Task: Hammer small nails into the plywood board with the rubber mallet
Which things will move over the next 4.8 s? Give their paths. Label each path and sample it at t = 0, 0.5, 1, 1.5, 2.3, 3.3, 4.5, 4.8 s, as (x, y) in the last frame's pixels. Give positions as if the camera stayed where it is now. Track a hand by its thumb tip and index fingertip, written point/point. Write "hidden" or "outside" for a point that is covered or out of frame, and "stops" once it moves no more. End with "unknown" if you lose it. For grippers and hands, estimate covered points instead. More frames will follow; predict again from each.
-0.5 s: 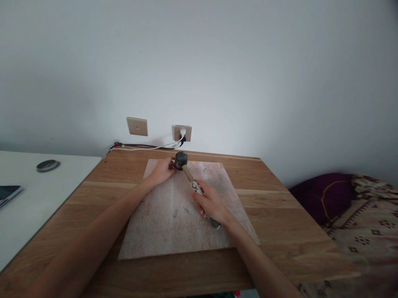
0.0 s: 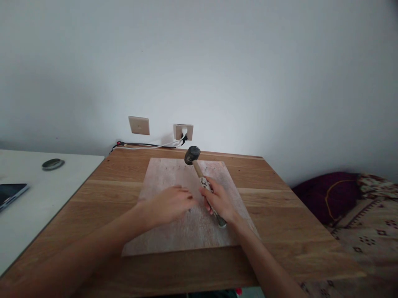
rubber mallet with black head and white-wrapped handle: (203, 180) (198, 181) (192, 180) (183, 181) (191, 183) (184, 183) (222, 244) (210, 245)
small metal nail: (189, 209) (172, 165) (174, 165) (170, 166) hidden hidden hidden hidden
small metal nail: (177, 212) (177, 212) (177, 212) (177, 212) (177, 212) (167, 167) hidden hidden
left hand: (186, 206)/(189, 207) (172, 168)/(174, 168) (173, 168)/(175, 168) (166, 168)/(166, 165) (171, 210)/(181, 214) (164, 169)/(169, 167) (167, 184)/(171, 175) (170, 217)/(173, 206)
right hand: (198, 190)/(196, 184) (195, 190)/(193, 184) (192, 191)/(190, 183) (187, 192)/(183, 186) (191, 192)/(190, 187) (190, 192)/(189, 189) (212, 208)/(209, 202) (200, 207)/(198, 206)

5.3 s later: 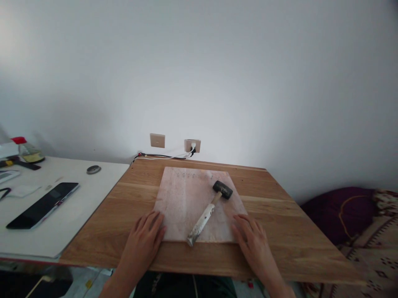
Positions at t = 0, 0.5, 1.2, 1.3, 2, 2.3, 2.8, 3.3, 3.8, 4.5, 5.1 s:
pale plywood board: (199, 202) (199, 202) (196, 201) (206, 202) (257, 200) (256, 199) (217, 194) (202, 199) stops
left hand: (160, 228)/(164, 218) (159, 229)/(162, 219) (165, 227)/(163, 217) (176, 227)/(175, 217) (238, 226)/(237, 211) (238, 228)/(237, 217) (182, 215)/(182, 206) (165, 217)/(165, 210) (181, 172)/(184, 173) (189, 172)/(187, 174) (192, 171)/(190, 172)
right hand: (235, 226)/(231, 218) (235, 235)/(234, 221) (239, 233)/(237, 221) (251, 231)/(248, 220) (310, 225)/(310, 218) (308, 228)/(306, 222) (261, 229)/(258, 219) (253, 228)/(247, 224) (220, 174)/(221, 175) (208, 175)/(209, 174) (198, 173)/(197, 170)

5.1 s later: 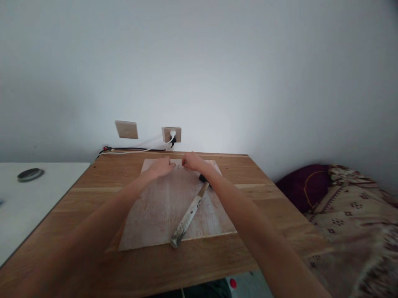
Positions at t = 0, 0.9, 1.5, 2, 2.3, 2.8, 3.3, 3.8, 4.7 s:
bunch of small metal nails: hidden hidden hidden (180, 173) (179, 177) (178, 181) stops
left hand: (173, 165)/(171, 167) (176, 165)/(170, 170) (172, 158)/(171, 163) (184, 162)/(181, 165) (187, 172)/(182, 177) (177, 185)/(180, 187) (176, 186)/(181, 189) (174, 183)/(180, 186) (178, 182)/(184, 184)
right hand: (180, 167)/(180, 164) (180, 164)/(176, 165) (181, 160)/(176, 161) (182, 166)/(175, 167) (189, 164)/(182, 164) (229, 210)/(224, 208) stops

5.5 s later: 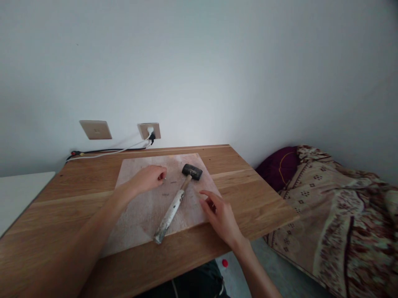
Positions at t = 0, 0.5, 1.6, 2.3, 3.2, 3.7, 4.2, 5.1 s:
rubber mallet with black head and white-wrapped handle: (179, 196) (189, 201) (225, 202) (214, 197) (201, 172) (200, 174) (206, 181) (208, 183)
left hand: (159, 180)/(162, 181) (163, 172)/(169, 171) (189, 160)/(190, 161) (187, 162)/(189, 161) (188, 162)/(189, 157) (185, 163)/(189, 157) (177, 176)/(178, 173) (181, 161)/(182, 160)
right hand: (200, 201)/(196, 193) (185, 201)/(184, 202) (222, 206)/(223, 189) (216, 204)/(209, 185) (199, 176)/(197, 164) (198, 178)/(196, 166) (203, 185)/(202, 172) (204, 185)/(204, 173)

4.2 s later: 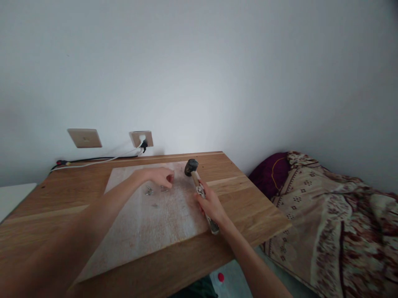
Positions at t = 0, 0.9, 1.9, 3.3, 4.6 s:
rubber mallet with black head and white-wrapped handle: (200, 190) (201, 192) hidden (187, 182) (180, 183)
left hand: (169, 185)/(171, 182) (174, 170)/(175, 168) (173, 172)/(177, 164) (166, 171)/(170, 170) (157, 172)/(162, 170)

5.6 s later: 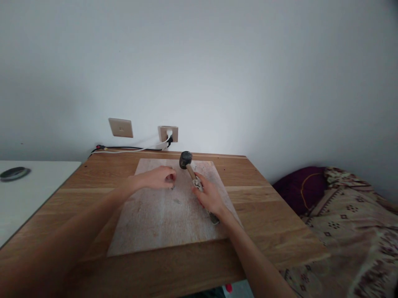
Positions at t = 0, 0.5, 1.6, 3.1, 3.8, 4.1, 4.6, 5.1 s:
rubber mallet with black head and white-wrapped handle: (196, 182) (198, 182) (199, 181) (191, 181) (190, 179) (189, 180) (187, 179) (184, 181)
left hand: (171, 184)/(173, 183) (173, 182)/(173, 184) (172, 167)/(177, 168) (168, 177)/(174, 174) (168, 167)/(170, 167) (169, 168)/(170, 168) (169, 168)/(170, 168) (167, 170)/(170, 159)
right hand: (193, 188)/(192, 174) (194, 188)/(193, 174) (195, 188)/(193, 174) (188, 188)/(186, 173) (187, 186)/(186, 171) (185, 187)/(184, 171) (184, 186)/(183, 171) (181, 187)/(178, 172)

